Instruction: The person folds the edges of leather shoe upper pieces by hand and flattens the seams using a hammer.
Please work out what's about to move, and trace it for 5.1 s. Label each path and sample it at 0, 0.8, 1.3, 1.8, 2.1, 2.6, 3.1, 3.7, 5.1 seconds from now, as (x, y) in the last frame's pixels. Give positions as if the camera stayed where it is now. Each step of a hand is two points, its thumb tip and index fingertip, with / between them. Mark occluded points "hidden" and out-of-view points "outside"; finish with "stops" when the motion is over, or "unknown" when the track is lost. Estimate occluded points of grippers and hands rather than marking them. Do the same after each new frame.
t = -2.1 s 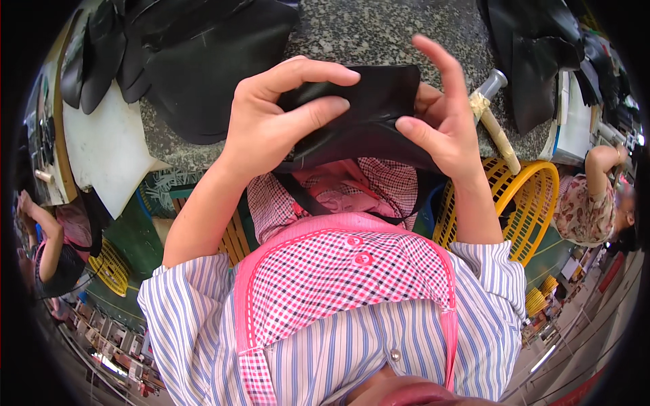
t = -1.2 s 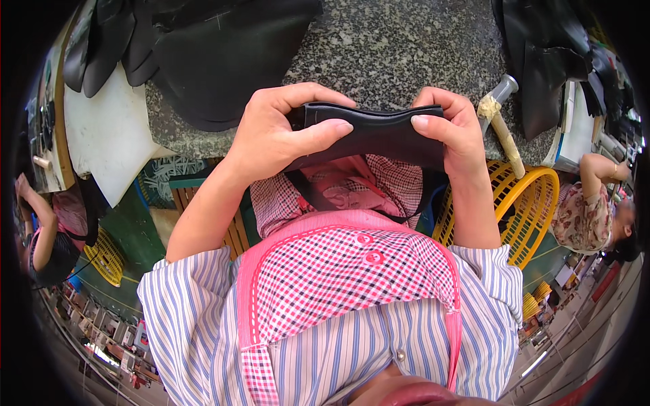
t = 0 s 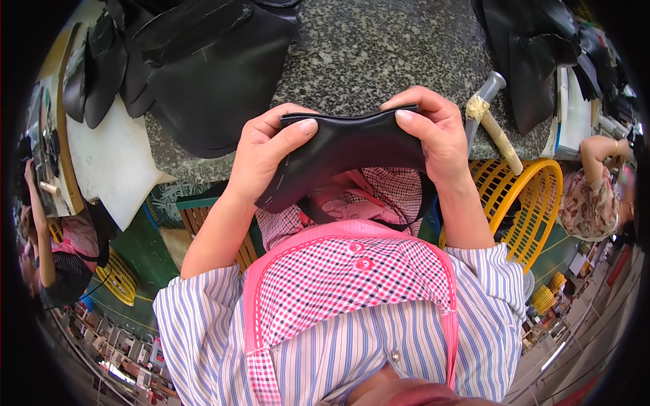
black leather shoe upper: (350, 142) (351, 142) (354, 117) (347, 124) (349, 123) (351, 132) (348, 127) (356, 132) (394, 130)
hammer with taped wooden handle: (487, 122) (487, 122) (487, 122) (487, 122) (487, 122) (487, 122) (487, 122) (487, 122) (504, 106)
left hand: (311, 125)/(318, 118) (324, 121)/(325, 130) (310, 119)/(310, 79) (327, 141)/(334, 111) (328, 143)/(334, 107) (309, 156)/(332, 131) (331, 152)/(340, 127) (346, 162)/(350, 134) (365, 154)/(381, 129)
right hand: (396, 118)/(388, 108) (398, 110)/(390, 109) (405, 117)/(400, 102) (378, 138)/(364, 108) (374, 134)/(355, 100) (382, 150)/(364, 117) (365, 148)/(346, 114) (370, 140)/(358, 101) (496, 127)/(500, 115)

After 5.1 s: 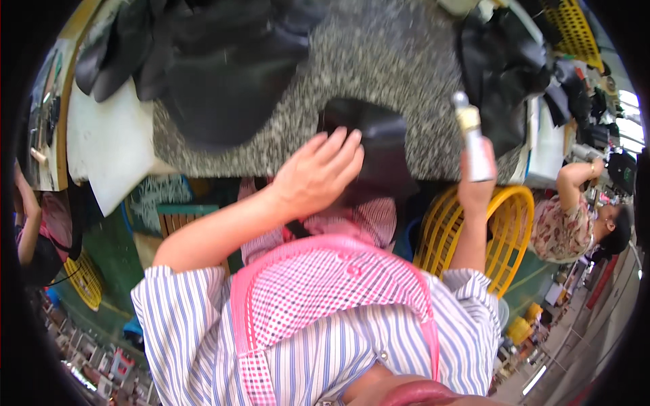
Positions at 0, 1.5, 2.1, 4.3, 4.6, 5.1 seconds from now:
black leather shoe upper: (371, 150) (355, 148) (357, 148) (486, 89) (476, 73) (480, 74)
hammer with taped wooden handle: (471, 132) (396, 146) (404, 144) (450, 142) stops
left hand: (344, 171)/(360, 149) (332, 153)/(338, 141) (330, 156)/(336, 146) (332, 156)/(345, 144) (370, 158)/(386, 150) (363, 157)/(376, 149)
right hand: (464, 151)/(468, 139) (402, 165)/(396, 152) (411, 160)/(414, 149) (507, 98)/(523, 94) (497, 55)/(530, 36) (510, 56)/(513, 45)

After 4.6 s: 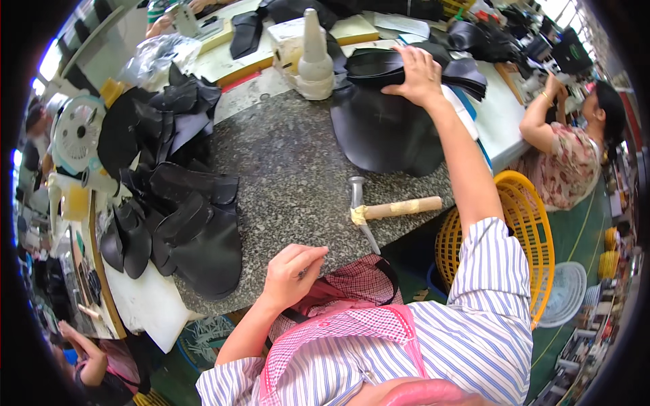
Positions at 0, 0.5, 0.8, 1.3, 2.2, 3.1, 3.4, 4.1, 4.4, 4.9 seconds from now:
stack of black leather uppers: (391, 114) (391, 114) (391, 114) (391, 114) (394, 122) (385, 119) (387, 114) (425, 101) (544, 199) (487, 245)
left hand: (320, 261)/(325, 251) (320, 260)/(325, 250) (331, 256)/(336, 246) (333, 253)/(337, 246) (331, 253)/(336, 245) (336, 249)/(339, 241) (335, 250)/(339, 244) (330, 241)/(334, 235) (319, 238)/(323, 232) (319, 238)/(324, 230)
right hand: (386, 90)/(395, 45) (391, 83)/(385, 74) (395, 93)/(387, 86) (404, 87)/(410, 73) (395, 88)/(399, 61) (391, 94)/(391, 41) (389, 89)/(383, 62) (468, 39)/(479, 9) (589, 161)/(608, 145) (479, 242)/(487, 238)

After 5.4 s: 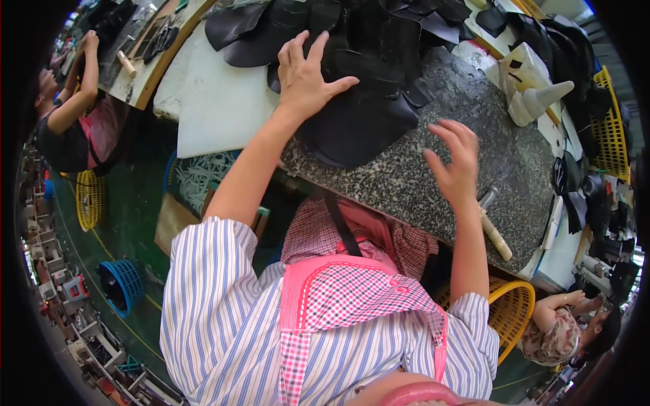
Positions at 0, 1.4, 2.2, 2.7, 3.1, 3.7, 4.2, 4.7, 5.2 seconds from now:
hammer with taped wooden handle: (487, 225) (487, 225) (487, 225) (487, 225) (487, 225) (450, 241) (448, 244) (501, 224) (451, 235)
black leather shoe upper: (355, 114) (385, 189) (374, 192) (403, 211) (409, 218) (422, 218) (419, 216) (421, 209) (418, 206)
left hand: (345, 74)/(332, 48) (371, 145)/(369, 145) (358, 144)/(353, 144) (407, 165)/(404, 162) (396, 215)/(418, 197) (411, 200)/(432, 191) (411, 203)/(428, 196) (419, 191)/(428, 185) (417, 192)/(420, 188)

